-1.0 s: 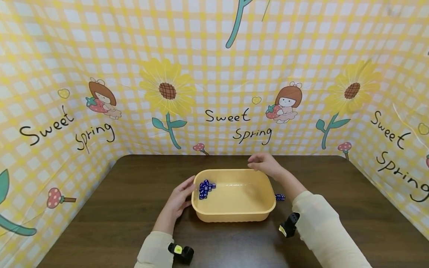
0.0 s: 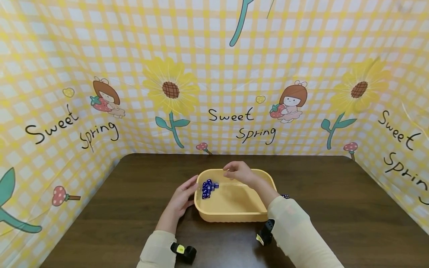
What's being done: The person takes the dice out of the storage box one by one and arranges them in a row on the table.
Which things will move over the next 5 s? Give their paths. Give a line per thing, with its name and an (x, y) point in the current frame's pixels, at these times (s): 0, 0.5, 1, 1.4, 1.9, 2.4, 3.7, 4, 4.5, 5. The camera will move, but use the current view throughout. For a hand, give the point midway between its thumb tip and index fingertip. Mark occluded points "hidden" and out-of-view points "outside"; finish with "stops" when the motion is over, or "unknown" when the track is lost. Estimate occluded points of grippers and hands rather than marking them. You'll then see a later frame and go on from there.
blue die with white pips: (217, 186) (217, 186) (217, 186) (217, 186) (217, 187) (217, 188) (222, 183) (230, 177) (244, 172) (261, 169)
right hand: (217, 172) (210, 177) (210, 181) (208, 184) (209, 187) (210, 190) (214, 183) (222, 176) (235, 171) (253, 169)

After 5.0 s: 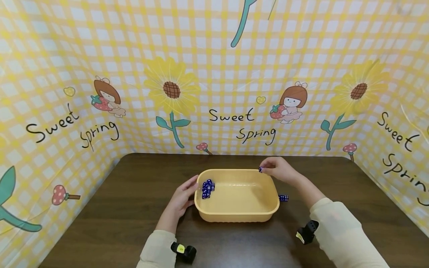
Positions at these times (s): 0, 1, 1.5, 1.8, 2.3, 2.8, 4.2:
blue die with white pips: (261, 170) (287, 181) (291, 190) (291, 193) (291, 198) stops
right hand: (253, 169) (280, 180) (283, 188) (283, 192) (282, 196) (281, 196) (270, 171)

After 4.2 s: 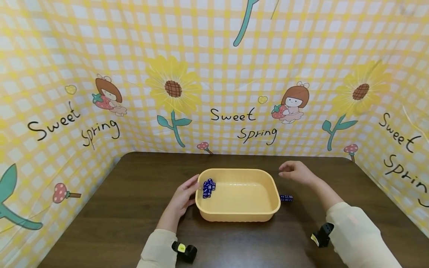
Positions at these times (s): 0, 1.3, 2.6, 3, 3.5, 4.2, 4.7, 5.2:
right hand: (271, 171) (230, 169) (202, 188) (202, 193) (202, 194) (205, 198) (205, 198) (209, 194)

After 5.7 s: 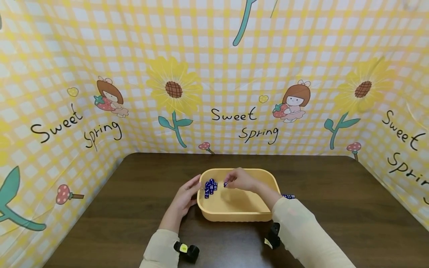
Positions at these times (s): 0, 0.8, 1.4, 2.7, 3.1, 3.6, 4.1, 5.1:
blue die with white pips: (227, 184) (250, 173) (268, 171) (296, 187) (298, 193) (298, 196) stops
right hand: (218, 185) (242, 173) (261, 170) (288, 187) (289, 192) (289, 195) stops

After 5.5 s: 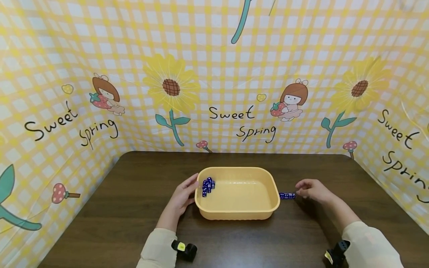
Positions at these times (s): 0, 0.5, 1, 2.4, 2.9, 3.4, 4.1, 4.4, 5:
right hand: (288, 189) (284, 174) (273, 162) (220, 168) (207, 175) (199, 183) (198, 191) stops

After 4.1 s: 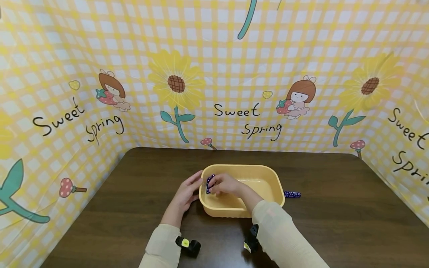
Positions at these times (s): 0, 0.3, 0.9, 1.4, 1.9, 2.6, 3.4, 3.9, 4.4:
blue die with white pips: (208, 191) (208, 191) (209, 193) (211, 195) (211, 196) (212, 193) (227, 178) (241, 174) (261, 168)
right hand: (203, 188) (202, 190) (201, 191) (204, 195) (204, 197) (205, 193) (218, 178) (232, 174) (252, 168)

